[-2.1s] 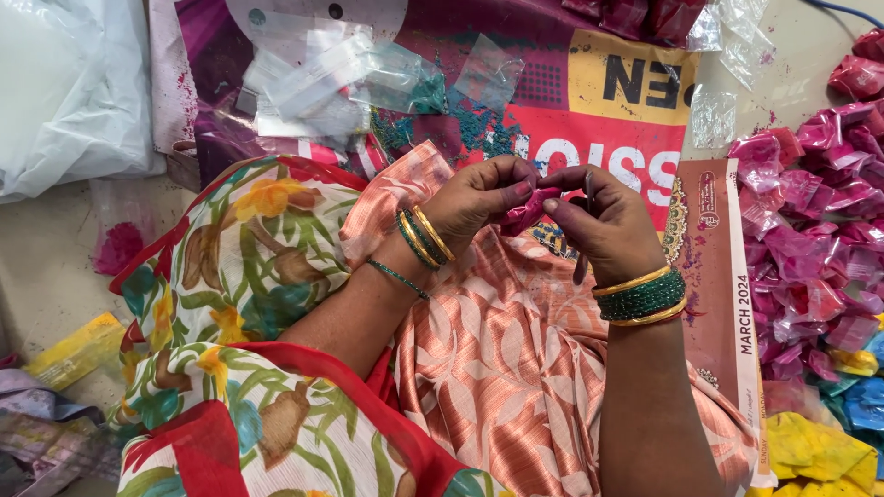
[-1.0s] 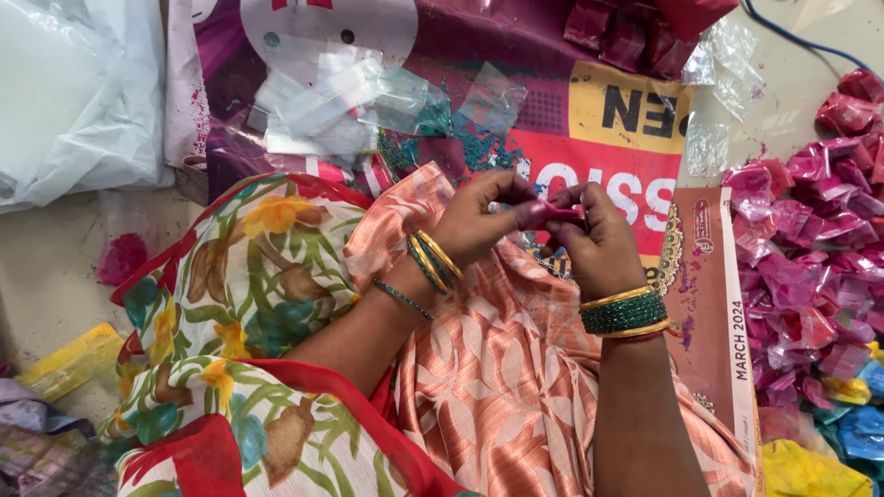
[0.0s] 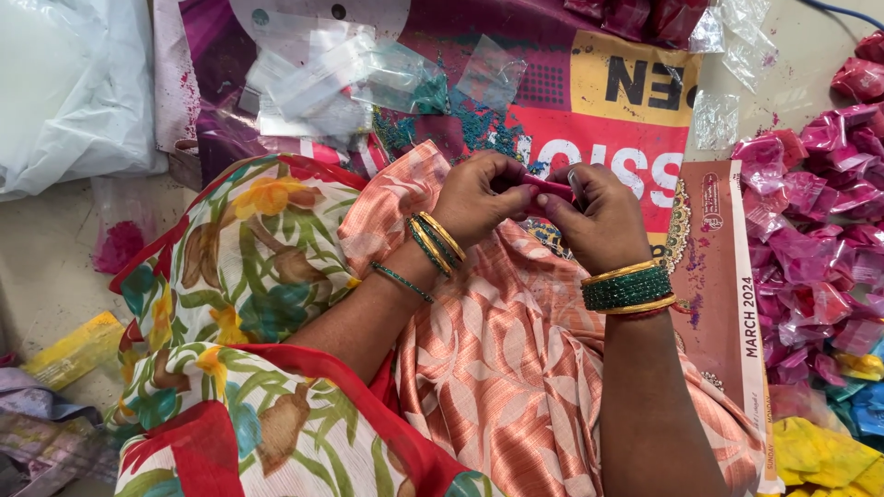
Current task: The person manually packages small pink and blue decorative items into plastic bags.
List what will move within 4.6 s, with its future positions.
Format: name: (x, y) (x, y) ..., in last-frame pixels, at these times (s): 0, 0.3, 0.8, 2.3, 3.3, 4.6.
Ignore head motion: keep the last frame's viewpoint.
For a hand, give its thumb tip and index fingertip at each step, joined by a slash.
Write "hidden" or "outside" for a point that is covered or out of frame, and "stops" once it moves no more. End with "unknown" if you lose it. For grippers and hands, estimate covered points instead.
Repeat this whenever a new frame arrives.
left hand: (533, 187)/(527, 181) (527, 189)/(521, 179) (511, 177)/(512, 171) (531, 178)/(540, 174) (526, 173)/(538, 162) (532, 187)/(542, 185)
right hand: (543, 201)/(552, 190) (541, 201)/(550, 189) (536, 190)/(546, 182) (567, 176)/(563, 172) (550, 176)/(562, 163) (561, 181)/(569, 182)

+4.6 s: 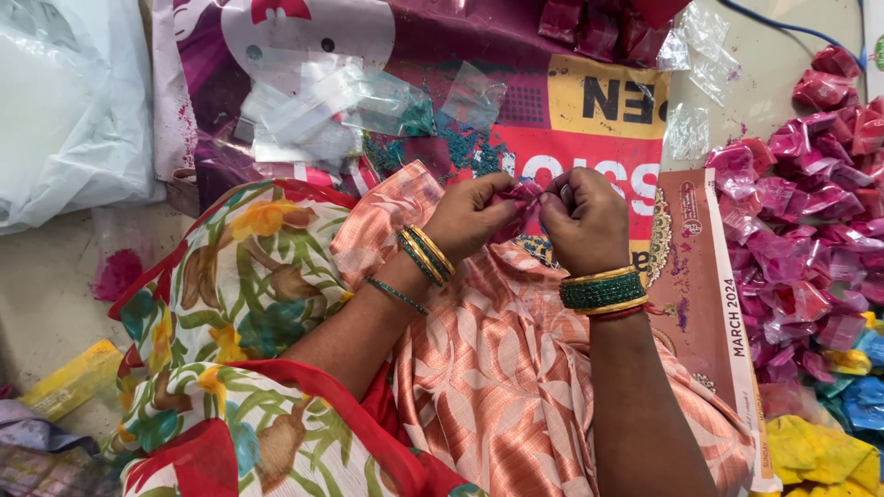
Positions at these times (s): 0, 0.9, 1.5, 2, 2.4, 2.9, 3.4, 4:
small plastic packet of pink powder: (519, 208) (519, 196) (532, 201) (545, 206) (542, 210) (536, 210) (528, 213) (534, 222)
left hand: (519, 203)/(529, 200) (519, 198)/(522, 173) (519, 198)/(531, 184) (527, 205)/(539, 199) (532, 208)/(538, 199) (523, 213)/(530, 202) (526, 206)/(520, 199) (527, 222)/(528, 213)
right hand: (546, 197)/(554, 197) (553, 199)/(543, 196) (556, 213)/(557, 197) (570, 213)/(560, 199) (551, 220)/(556, 207) (536, 226)/(546, 210) (543, 213)/(549, 205) (551, 230)/(550, 222)

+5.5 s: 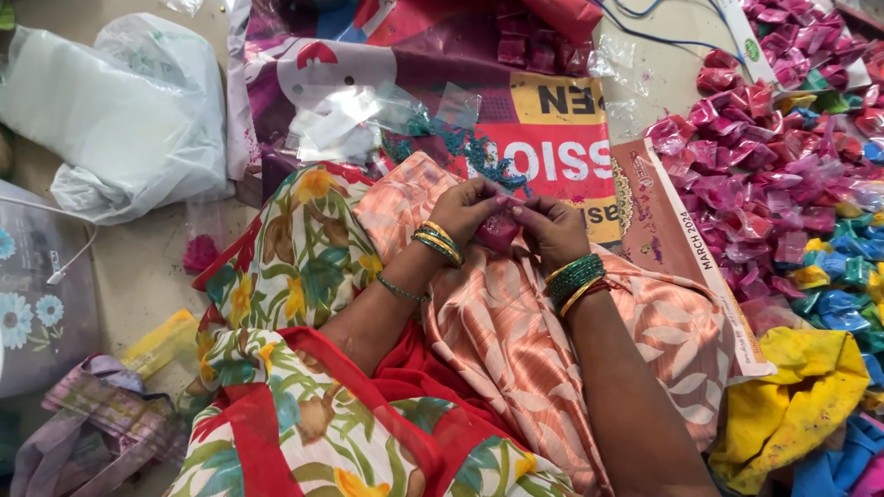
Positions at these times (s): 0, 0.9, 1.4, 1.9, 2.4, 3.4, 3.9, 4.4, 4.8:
right hand: (520, 210)/(521, 203) (506, 209)/(506, 205) (506, 212)/(504, 207) (504, 215)/(501, 211) (502, 218)/(502, 217) (503, 218)/(502, 216) (509, 215)/(507, 208) (511, 204)/(511, 203) (508, 214)/(496, 204)

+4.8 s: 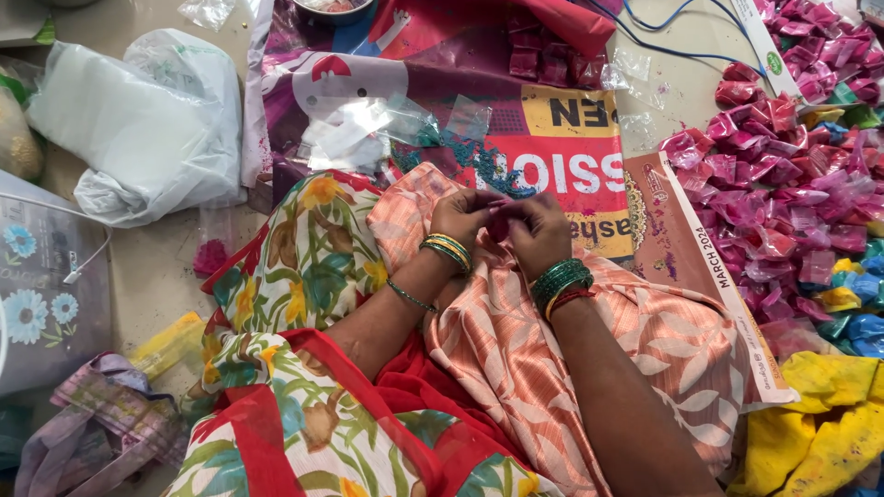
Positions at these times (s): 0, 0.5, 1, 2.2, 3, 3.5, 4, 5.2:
small plastic packet of pink powder: (499, 222) (506, 230) (497, 225) (499, 232) (497, 237) (495, 239) (494, 246) (497, 236)
left hand: (496, 209)/(501, 198) (494, 211)/(494, 210) (496, 205)/(498, 203) (495, 209)/(497, 203) (499, 214)/(501, 215) (499, 223)/(499, 219) stops
right hand: (513, 221)/(501, 211) (521, 212)/(521, 209) (514, 211)/(514, 206) (511, 212)/(514, 209) (505, 222)/(505, 211) (500, 230)/(505, 222) (499, 243)/(506, 224) (505, 226)/(511, 217)

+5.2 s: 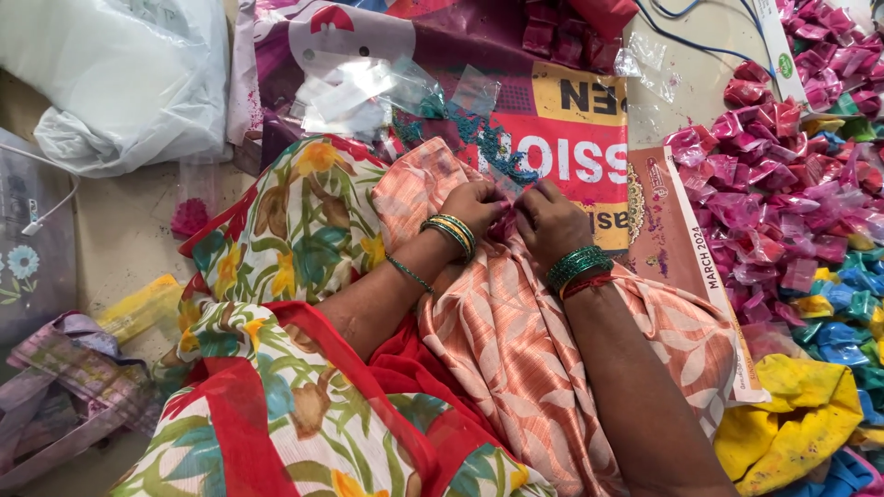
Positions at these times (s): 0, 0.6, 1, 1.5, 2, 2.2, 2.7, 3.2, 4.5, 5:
small plastic packet of pink powder: (504, 218) (495, 227) (502, 210) (511, 200) (519, 209) (529, 215) (528, 227) (521, 228) (513, 217) (512, 221)
left hand: (505, 204)/(504, 202) (504, 213)/(510, 213) (493, 197)/(495, 200) (499, 189)/(504, 190) (509, 189)/(514, 170) (518, 193)/(519, 187) (513, 200)/(517, 197) (511, 208)/(515, 202) stops
right hand: (517, 209)/(525, 201) (506, 228)/(510, 212) (522, 198)/(539, 185) (506, 217)/(531, 188) (532, 191)/(526, 189) (532, 195)/(527, 198) (531, 207)/(518, 211) (524, 210)/(520, 208) (518, 201)/(517, 189) (520, 203)/(522, 201)

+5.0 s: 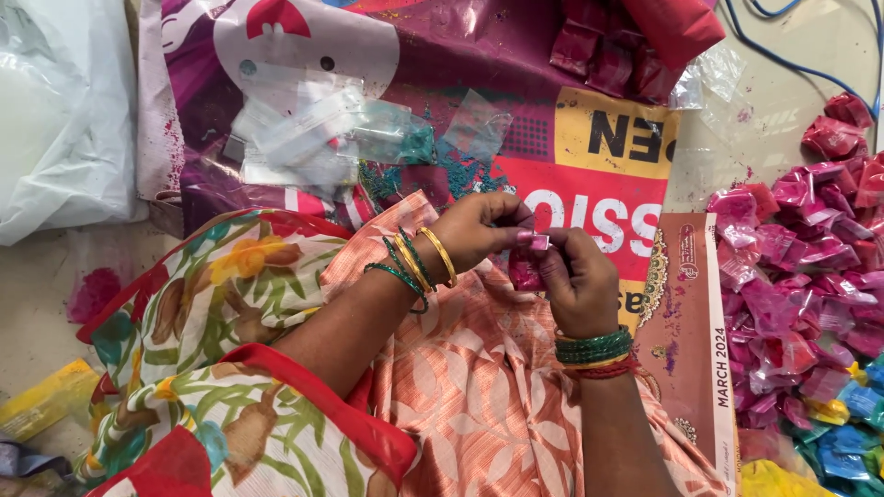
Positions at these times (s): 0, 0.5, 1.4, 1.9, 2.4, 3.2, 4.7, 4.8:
right hand: (543, 247)/(547, 241) (542, 252)/(540, 251) (538, 266)/(532, 264) (537, 257)/(535, 249) (544, 255)/(541, 243) (556, 242)/(552, 236) (573, 225)/(571, 228) (573, 219)/(573, 221)

